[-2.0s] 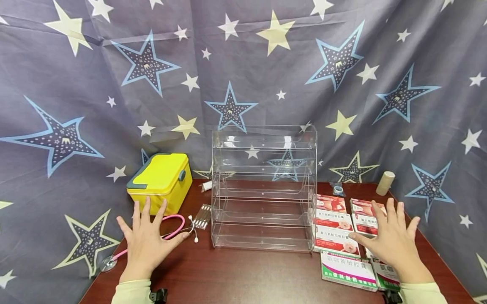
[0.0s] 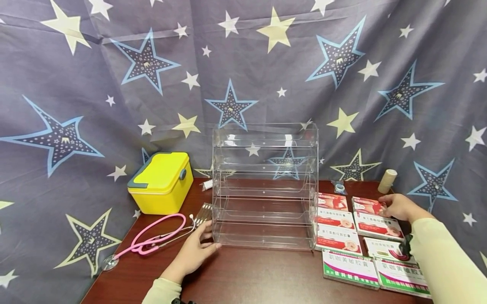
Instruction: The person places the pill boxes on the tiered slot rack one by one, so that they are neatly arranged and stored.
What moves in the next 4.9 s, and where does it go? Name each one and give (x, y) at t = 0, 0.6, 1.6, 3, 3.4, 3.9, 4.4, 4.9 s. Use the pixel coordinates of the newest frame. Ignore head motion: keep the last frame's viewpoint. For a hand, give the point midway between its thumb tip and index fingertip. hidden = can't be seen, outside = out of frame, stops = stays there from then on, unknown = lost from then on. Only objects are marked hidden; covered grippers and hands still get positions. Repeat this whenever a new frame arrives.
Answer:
red pill box: (369, 206) hidden (372, 195) (329, 106) (276, 111) (252, 125) (239, 131) (235, 133)

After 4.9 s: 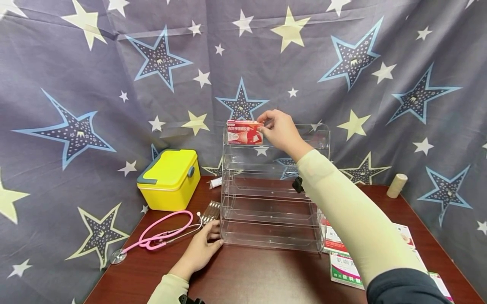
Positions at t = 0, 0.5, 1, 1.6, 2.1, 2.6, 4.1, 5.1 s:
red pill box: (340, 205) (340, 205) (340, 205) (340, 205) (343, 205) (342, 204) (343, 201) (367, 136)
right hand: (254, 126) (255, 126) (297, 125) (341, 178) (344, 201) (342, 202) (347, 196) (380, 139)

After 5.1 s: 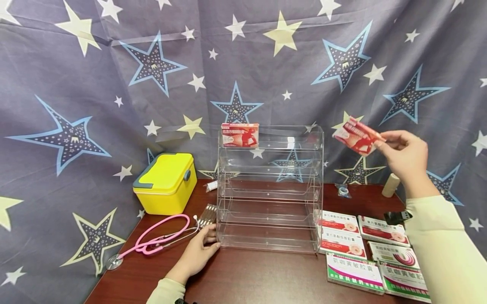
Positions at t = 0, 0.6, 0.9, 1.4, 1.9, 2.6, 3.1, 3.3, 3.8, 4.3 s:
red pill box: (358, 137) (319, 109) (302, 116) (302, 123) (300, 133) stops
right hand: (372, 139) (335, 110) (317, 110) (314, 118) (310, 124) (310, 125) (311, 126) (311, 125) (320, 126) (364, 175)

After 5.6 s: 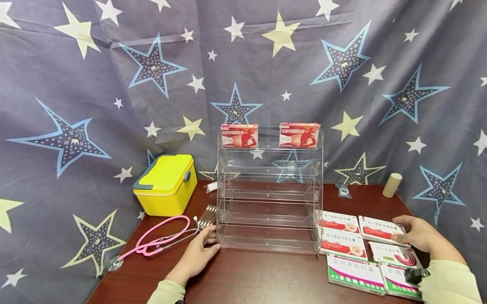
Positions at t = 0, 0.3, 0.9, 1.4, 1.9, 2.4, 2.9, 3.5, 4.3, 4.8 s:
white and red pill box: (383, 231) (384, 229) (386, 228) (386, 226) (389, 197) (368, 153) (298, 136) (255, 153) (243, 157) (243, 160)
right hand: (386, 228) (387, 226) (393, 224) (397, 222) (403, 200) (385, 163) (318, 139) (268, 148) (255, 152) (253, 154)

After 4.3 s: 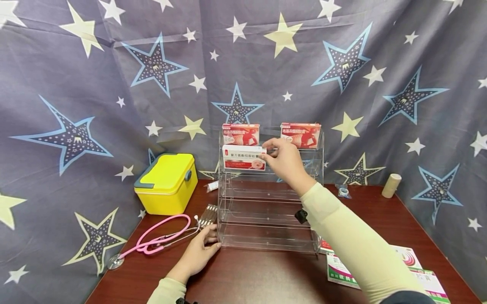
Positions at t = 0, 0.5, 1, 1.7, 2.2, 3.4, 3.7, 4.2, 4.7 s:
right hand: (256, 152) (255, 153) (255, 154) (311, 164) (335, 206) (344, 221) (346, 219) (352, 216) (358, 215)

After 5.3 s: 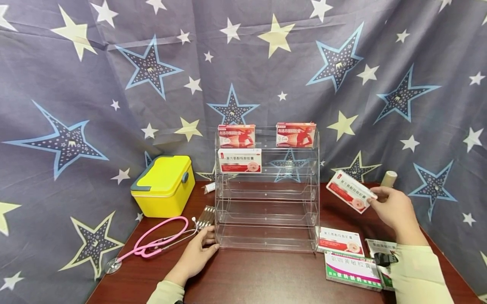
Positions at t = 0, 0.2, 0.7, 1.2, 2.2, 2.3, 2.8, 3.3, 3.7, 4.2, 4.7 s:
white and red pill box: (351, 192) (358, 171) (328, 131) (294, 142) (286, 159) stops
right hand: (363, 194) (370, 178) (346, 141) (312, 142) (300, 152) (301, 153) (302, 152) (301, 152) (303, 152) (351, 191) (388, 239)

